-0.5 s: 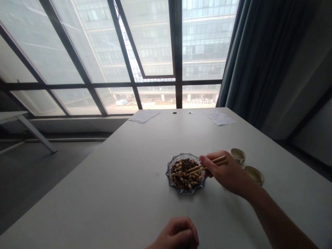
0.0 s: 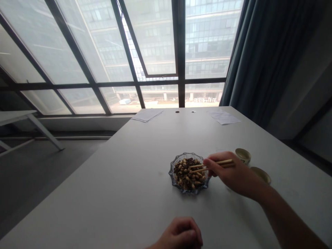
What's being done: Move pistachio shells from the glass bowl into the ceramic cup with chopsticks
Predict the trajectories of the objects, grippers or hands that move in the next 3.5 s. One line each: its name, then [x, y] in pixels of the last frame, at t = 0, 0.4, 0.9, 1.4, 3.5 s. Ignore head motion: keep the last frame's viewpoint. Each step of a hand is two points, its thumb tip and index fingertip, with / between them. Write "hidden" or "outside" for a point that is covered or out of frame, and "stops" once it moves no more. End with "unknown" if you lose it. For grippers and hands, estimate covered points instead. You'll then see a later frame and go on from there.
pair of wooden chopsticks: [210, 166] [209, 167] [209, 163] hidden [221, 165]

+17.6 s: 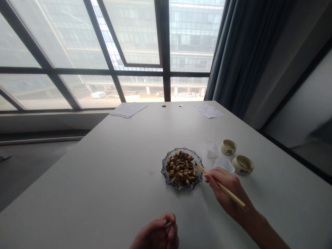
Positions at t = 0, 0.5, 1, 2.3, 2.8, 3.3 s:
pair of wooden chopsticks: [222, 186] [220, 185] [221, 186] [258, 189] [304, 197] [253, 186]
small dark shell piece: [196, 164] [196, 164] [196, 165] [207, 152] hidden hidden
right hand: [207, 175]/[206, 184] [206, 175]/[207, 185] [207, 175]/[206, 185] [244, 170]/[234, 175] [282, 177]/[275, 180] [237, 172]/[229, 177]

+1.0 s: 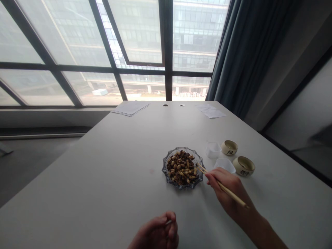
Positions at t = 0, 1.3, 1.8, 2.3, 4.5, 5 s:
pair of wooden chopsticks: [222, 186] [260, 190] [305, 199] [255, 187] [302, 193] [300, 190]
small dark shell piece: [197, 165] [208, 151] hidden hidden hidden hidden
left hand: [167, 219]/[172, 220] [166, 219]/[171, 220] [165, 218]/[166, 227] [165, 218]/[169, 222] unknown
right hand: [208, 175]/[207, 184] [246, 171]/[235, 176] [284, 179]/[276, 182] [238, 172]/[230, 177] [305, 179]/[288, 182] [291, 174]/[280, 177]

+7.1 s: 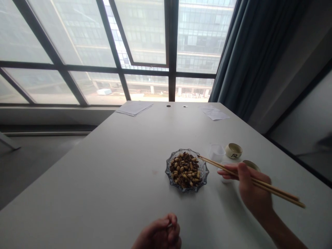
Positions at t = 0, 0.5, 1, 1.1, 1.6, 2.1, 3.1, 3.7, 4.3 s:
pair of wooden chopsticks: [248, 179] [315, 202] [300, 193] [282, 192] [212, 168] [210, 169] [233, 169] [234, 176] [225, 174]
right hand: [236, 164]/[227, 167] [323, 192]/[304, 193] [304, 183]/[284, 182] [272, 177]/[257, 174] [204, 163]/[198, 167] [199, 161]/[195, 165] [227, 156]/[220, 163] [221, 166]/[217, 170] [213, 165]/[210, 170]

